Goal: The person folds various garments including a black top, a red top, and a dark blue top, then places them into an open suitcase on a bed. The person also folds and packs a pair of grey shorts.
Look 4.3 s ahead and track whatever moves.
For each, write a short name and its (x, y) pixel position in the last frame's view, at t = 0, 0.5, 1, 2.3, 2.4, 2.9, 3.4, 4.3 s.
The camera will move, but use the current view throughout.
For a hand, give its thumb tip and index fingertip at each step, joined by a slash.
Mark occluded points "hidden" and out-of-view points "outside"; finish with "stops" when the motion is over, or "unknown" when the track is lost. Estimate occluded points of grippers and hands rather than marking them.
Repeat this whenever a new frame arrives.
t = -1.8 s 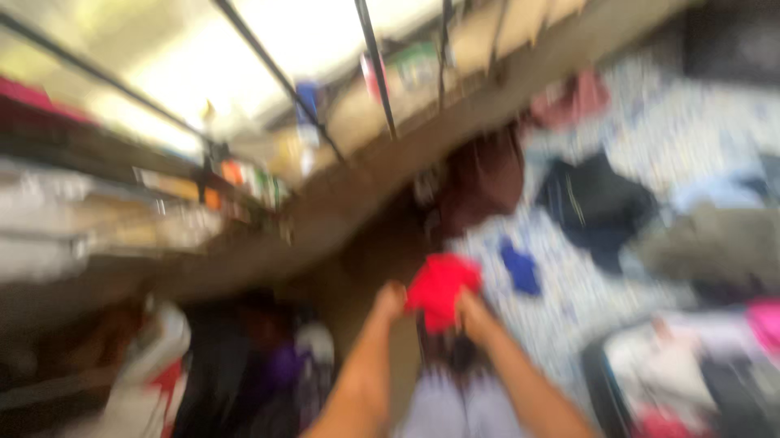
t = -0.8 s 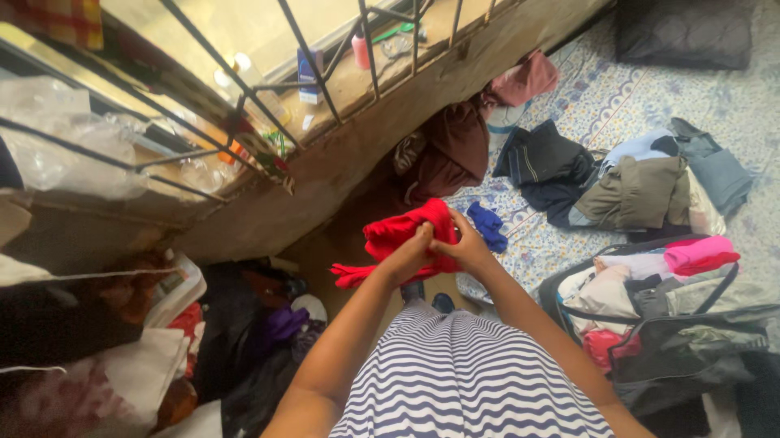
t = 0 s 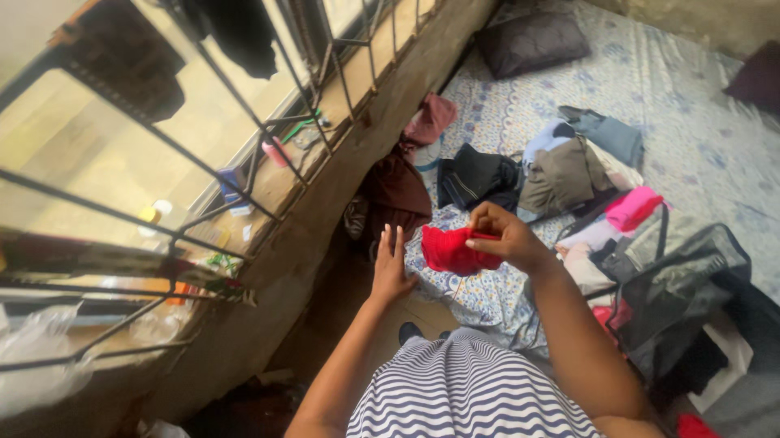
red ribbed top: (456, 249) (482, 257) (497, 142) (519, 211) (518, 215) (547, 186) (542, 210) (555, 227)
left hand: (417, 277)/(401, 227) (434, 251)/(438, 231) (441, 209)/(441, 188) (485, 176)/(487, 186) (505, 185)/(508, 192) (538, 204)/(548, 175) (533, 200)/(554, 171) (504, 191)/(514, 190)
right hand: (472, 245)/(477, 228) (548, 244)/(553, 228) (556, 228)/(557, 223) (565, 186)/(558, 184) (555, 184)/(548, 184) (549, 193)/(555, 177) (570, 193)/(570, 162) (600, 236)/(598, 231)

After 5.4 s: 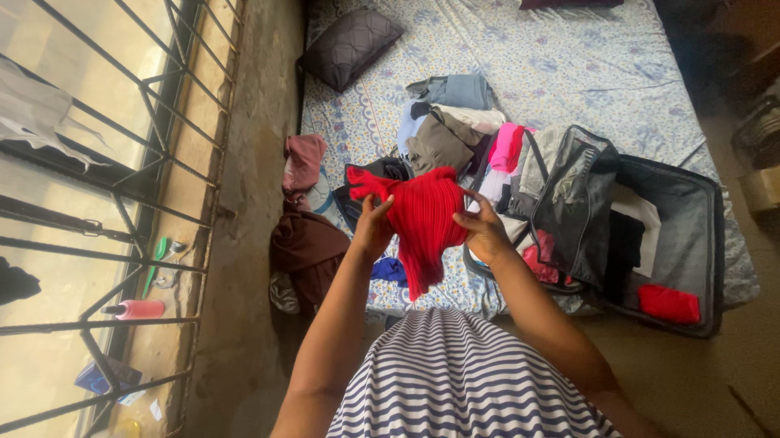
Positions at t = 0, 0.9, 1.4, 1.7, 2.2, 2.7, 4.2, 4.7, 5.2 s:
red ribbed top: (424, 219) (441, 221) (430, 221) (410, 202) (449, 205) (496, 258) (512, 255) (550, 277) (558, 291)
grey mesh suitcase divider flap: (579, 204) (579, 204) (579, 204) (579, 204) (579, 204) (579, 204) (648, 171) (598, 257) (598, 257)
left hand: (396, 206)/(380, 194) (422, 232)/(417, 191) (414, 210)/(406, 208) (410, 196)/(407, 191) (452, 226)/(452, 213) (466, 273)/(475, 265) (503, 259)/(502, 251) (537, 273)/(547, 259) (547, 241)/(549, 245)
right hand: (458, 217)/(462, 191) (463, 227)/(474, 184) (474, 205)/(500, 174) (407, 256)/(439, 201) (451, 239)/(467, 227) (526, 278)/(531, 267) (634, 261)/(635, 257) (592, 277)/(580, 255) (571, 303)/(557, 290)

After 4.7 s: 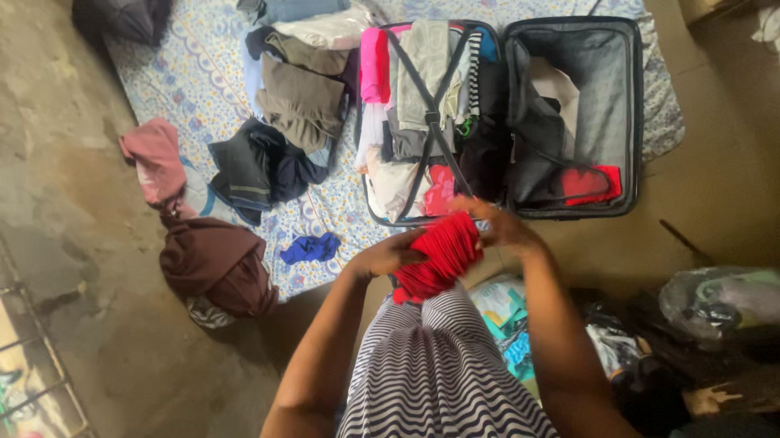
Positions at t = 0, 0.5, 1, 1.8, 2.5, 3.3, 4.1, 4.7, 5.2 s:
red ribbed top: (439, 255) (465, 244) (507, 184) (477, 184) (500, 186) (499, 188) (504, 183) (409, 170) (411, 177)
crossed suitcase straps: (431, 118) (431, 118) (431, 118) (431, 118) (431, 118) (419, 113) (420, 109) (412, 102) (408, 109)
left hand: (422, 260)/(430, 232) (435, 190)/(441, 190) (452, 149)/(457, 158) (447, 165)/(443, 164) (414, 149)/(403, 151) (431, 156)/(430, 156) (418, 139)/(437, 148) (427, 155)/(432, 155) (418, 160)/(424, 161)
right hand: (481, 239)/(467, 207) (484, 245)/(470, 230) (521, 180)/(514, 166) (488, 178)/(481, 166) (511, 181)/(506, 166) (512, 184)/(505, 170) (525, 189)/(512, 183) (421, 162)/(416, 166) (415, 165)/(414, 166)

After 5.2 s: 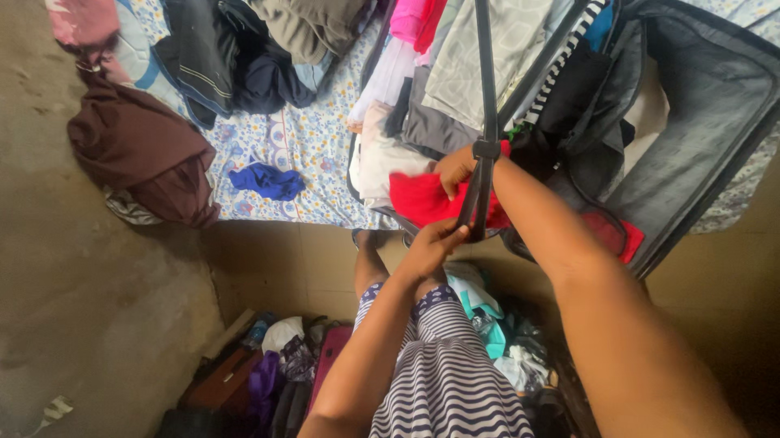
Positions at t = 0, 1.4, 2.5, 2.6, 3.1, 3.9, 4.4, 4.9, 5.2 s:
red ribbed top: (439, 197) (464, 199) stops
grey mesh suitcase divider flap: (600, 140) (600, 140) (600, 140) (600, 140) (600, 140) (590, 158) (521, 141) stops
crossed suitcase straps: (486, 150) (471, 139) (477, 128) (477, 128) (477, 128) (477, 128) (477, 128) (477, 128) hidden
left hand: (464, 230)/(472, 228) (436, 215)/(433, 210) (526, 304)/(539, 261) (541, 321)/(561, 280) (593, 296)/(612, 258) (692, 2)/outside (483, 30)/(484, 16) (407, 226)/(412, 198) (324, 265)/(326, 252)
right hand: (452, 199)/(451, 196) (473, 241)/(479, 233) (571, 289)/(574, 286) (596, 294)/(598, 288) (627, 259)/(621, 258) (609, 329)/(619, 305) (418, 240)/(421, 229) (447, 268)/(440, 253) (450, 266)/(447, 250)

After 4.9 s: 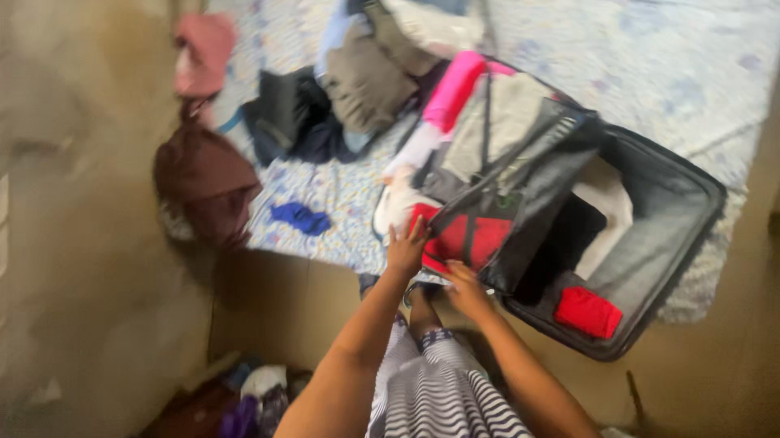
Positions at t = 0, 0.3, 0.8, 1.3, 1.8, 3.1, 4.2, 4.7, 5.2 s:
dark navy top: (322, 139) (322, 139) (322, 139) (322, 139) (322, 139) (302, 194) (339, 379) (310, 333) (304, 272)
left hand: (420, 250)/(426, 229) (351, 266)/(354, 257) (285, 321)/(287, 313) (249, 291)/(247, 268) (272, 256)/(274, 247) (228, 236)/(249, 214) outside outside (39, 350)/(23, 331)
right hand: (447, 288)/(443, 274) (451, 280)/(449, 267) (362, 267)/(361, 256) (292, 259)/(292, 250) (289, 192)/(291, 180) (286, 227)/(295, 204) outside outside outside

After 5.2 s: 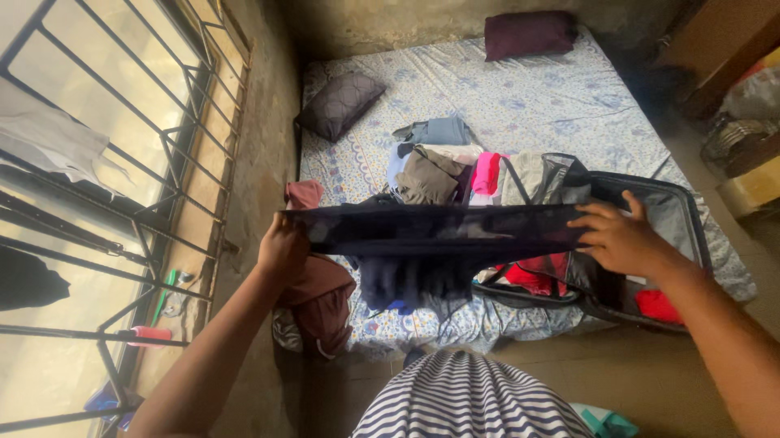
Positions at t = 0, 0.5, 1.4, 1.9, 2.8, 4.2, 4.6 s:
dark navy top: (420, 243) (462, 118) (430, 251) (446, 243) (416, 298) (406, 304) (426, 269)
left hand: (302, 249)/(296, 235) (291, 204)/(278, 195) (293, 227)/(299, 219) (281, 232)/(279, 227) (320, 284)/(348, 283) (301, 275)/(301, 280) (303, 260)/(301, 251)
right hand: (591, 253)/(579, 243) (580, 194)/(578, 182) (586, 227)/(577, 220) (590, 226)/(593, 220) (497, 310)/(489, 311) (530, 270)/(530, 271) (554, 263)/(553, 249)

